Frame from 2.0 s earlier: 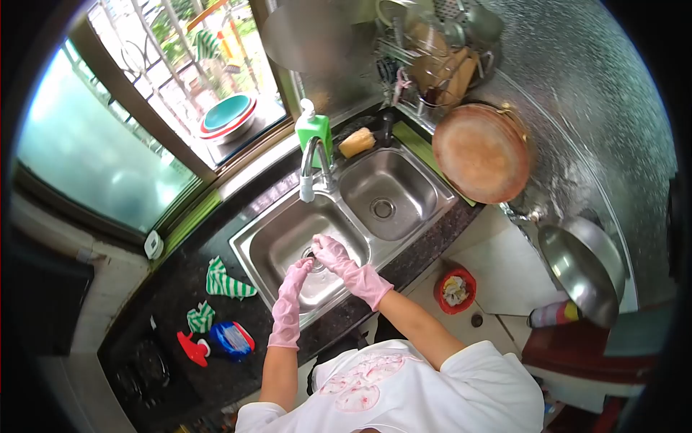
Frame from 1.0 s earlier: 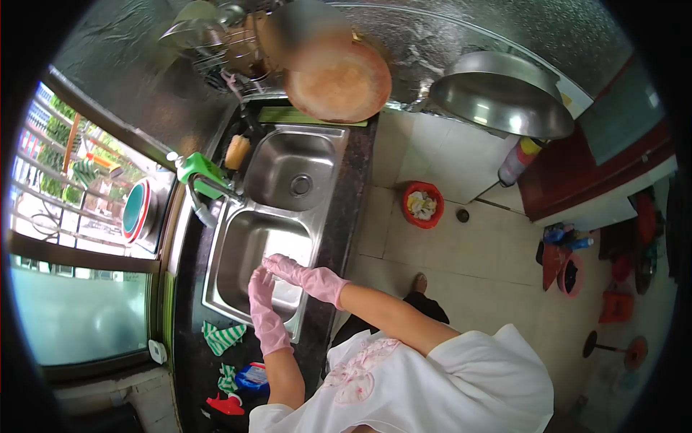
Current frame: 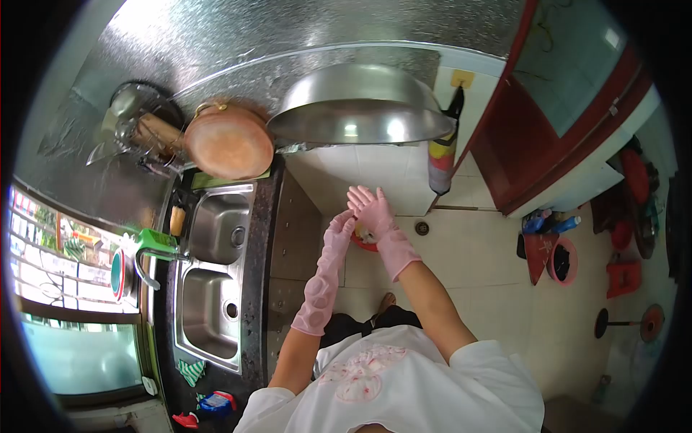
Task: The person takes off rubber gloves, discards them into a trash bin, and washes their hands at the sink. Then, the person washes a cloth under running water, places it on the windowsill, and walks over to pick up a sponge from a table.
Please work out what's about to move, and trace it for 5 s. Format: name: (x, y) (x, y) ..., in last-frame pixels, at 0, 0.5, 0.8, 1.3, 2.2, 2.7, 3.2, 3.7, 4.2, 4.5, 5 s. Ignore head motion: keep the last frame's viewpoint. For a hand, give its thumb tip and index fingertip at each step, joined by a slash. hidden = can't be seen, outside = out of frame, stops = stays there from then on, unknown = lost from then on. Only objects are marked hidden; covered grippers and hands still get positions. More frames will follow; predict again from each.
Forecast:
pink rubber glove: (381, 225) (400, 214) (389, 209) (381, 215) (371, 206) (357, 207) (358, 203) (359, 205) (372, 210) (357, 189) (365, 211)
pink rubber glove: (325, 275) (352, 277) (343, 268) (328, 250) (332, 234) (325, 220) (334, 217) (315, 212) (315, 223) (305, 219) (319, 226)
left hand: (353, 219)/(353, 214) (408, 246)/(404, 238) (382, 226)/(381, 218) (372, 212)/(377, 213) (368, 196)/(366, 197) (352, 186)/(352, 187) (341, 174)/(347, 175) (319, 166)/(327, 166) (372, 208)/(375, 201) (353, 182)/(356, 182) (371, 196)/(377, 197)
right hand: (378, 192)/(359, 186) (400, 184)/(383, 184) (385, 183)/(372, 182) (367, 213)/(370, 211) (360, 197)/(360, 201) (354, 188)/(350, 188) (352, 218)/(354, 204) (393, 228)/(386, 215) (408, 194)/(379, 198) (434, 204)/(405, 205) (369, 215)/(374, 187)

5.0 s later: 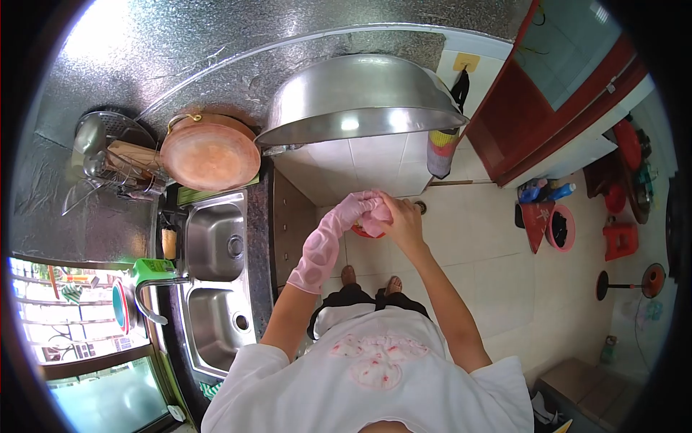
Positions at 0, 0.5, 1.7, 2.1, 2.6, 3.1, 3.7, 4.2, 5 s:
pink rubber glove: (375, 216) (382, 223) (399, 239) (408, 226) (373, 250) (376, 286) (365, 256) (358, 272) (368, 207)
pink rubber glove: (327, 238) (335, 226) (377, 239) (368, 249) (362, 249) (369, 288) (354, 258) (355, 271) (367, 207)
left hand: (379, 199)/(384, 199) (349, 175)/(365, 175) (383, 232)/(395, 221) (339, 270)/(347, 262) (367, 252)/(372, 249) (360, 274)/(367, 276) (366, 269)/(374, 271) (370, 272)/(369, 270) (364, 275)/(361, 275)
right hand: (380, 221)/(384, 192) (378, 224)/(384, 208) (398, 214)/(400, 214) (408, 208)/(412, 209) (388, 242)/(384, 239) (381, 280)/(380, 270) (372, 257)/(374, 249) (372, 284)/(362, 270) (371, 211)/(375, 208)

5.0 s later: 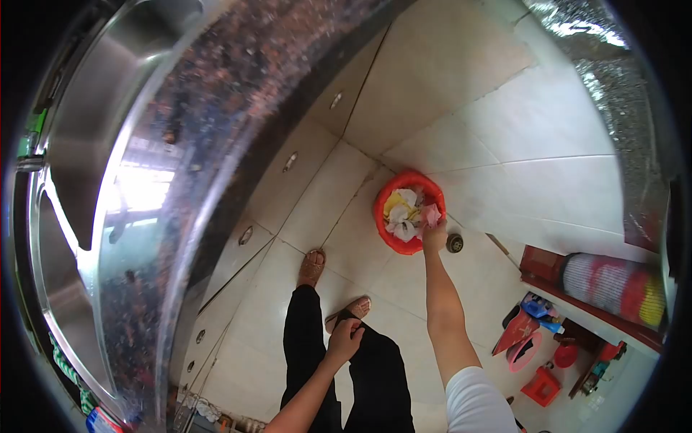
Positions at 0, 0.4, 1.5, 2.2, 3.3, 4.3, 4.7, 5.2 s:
pink rubber glove: (430, 215) (426, 221) (426, 234) (426, 234) hidden hidden hidden hidden
pink rubber glove: (429, 214) (425, 220) (420, 235) (420, 235) hidden hidden hidden hidden
left hand: (363, 330)/(358, 323) (359, 323)/(355, 317) (314, 379)/(305, 363) outside unknown
right hand: (428, 222)/(436, 222) (409, 226)/(407, 221) (387, 402)/(402, 380) (434, 411)/(431, 409) unknown

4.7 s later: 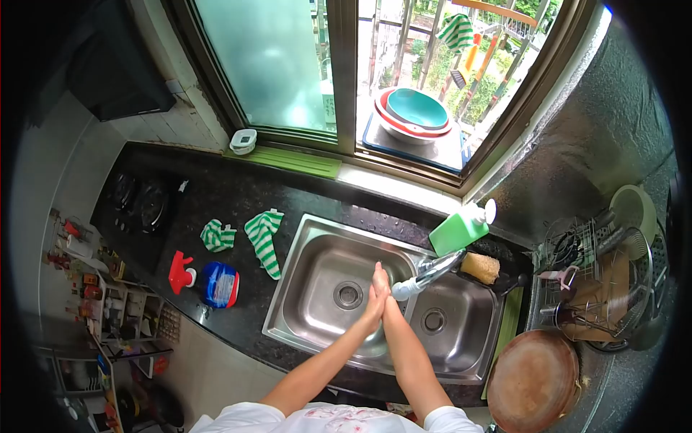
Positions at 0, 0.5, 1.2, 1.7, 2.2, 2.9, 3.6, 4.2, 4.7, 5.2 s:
left hand: (382, 286)/(379, 284) (385, 279)/(388, 281) (379, 274)/(385, 275) (379, 279)/(378, 278) (373, 285)/(378, 282) (379, 279)/(387, 280) (393, 283)/(395, 287) (366, 301)/(374, 300) (366, 328)/(364, 319) (358, 320)/(359, 314)
right hand: (381, 263)/(375, 266) (384, 269)/(378, 268) (387, 283)/(381, 281) (378, 268)/(372, 271) (380, 283)/(372, 279) (381, 275)/(381, 274) (441, 271)/(451, 257) (371, 311)/(367, 303) (363, 306)/(354, 309) (370, 318)/(357, 313)

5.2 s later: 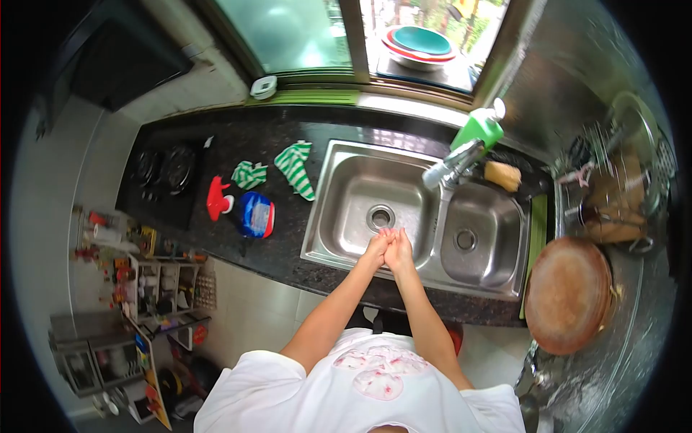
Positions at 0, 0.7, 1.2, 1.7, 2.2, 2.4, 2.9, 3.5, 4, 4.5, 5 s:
green and white striped cloth: (295, 167) (295, 167) (295, 167) (295, 167) (295, 167) (295, 167) (295, 167) (295, 167) (295, 167) (292, 167) (303, 196)
left hand: (393, 231)/(393, 227) (362, 188)/(396, 203) (356, 198)/(366, 195) (391, 236)/(393, 205) (382, 239)/(383, 207) (376, 242)/(373, 215) (364, 241)/(359, 224) (377, 259)/(373, 237) (351, 280)/(347, 260) (305, 298)/(300, 278) (278, 279)/(276, 261)
right hand: (404, 227)/(391, 225) (406, 217)/(391, 207) (392, 243)/(388, 227) (401, 239)/(399, 216) (404, 235)/(399, 207) (400, 252)/(392, 222) (389, 234)/(387, 225) (385, 245)/(383, 236) (349, 233)/(347, 223) (295, 186)/(298, 181) (279, 181)/(276, 173)

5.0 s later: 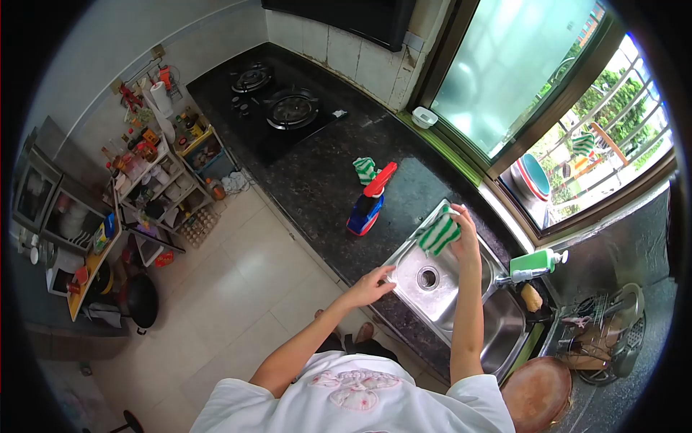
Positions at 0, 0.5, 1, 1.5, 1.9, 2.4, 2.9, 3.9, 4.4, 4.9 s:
green and white striped cloth: (439, 233) (432, 270) (426, 211) (416, 202) stops
green and white striped cloth: (365, 170) (365, 170) (365, 170) (367, 169) (422, 191) (432, 262) (437, 272) (462, 289) (480, 281) (484, 270)
left hand: (395, 285)/(394, 268) (413, 264)/(412, 261) (405, 231)/(393, 217) (362, 296)/(365, 293) (366, 295)/(370, 293) (424, 260)/(427, 251) (432, 269)/(435, 260) (477, 282)/(471, 283) (494, 285)/(489, 284) (492, 280)/(489, 280)
right hand: (453, 216)/(452, 207) (464, 255)/(463, 248) (446, 183)/(450, 169) (375, 182)/(372, 178) (432, 182)/(436, 176) (467, 244)/(462, 240) (475, 262)/(472, 259) (508, 292)/(519, 285) (521, 291)/(533, 282) (513, 305)/(522, 294)

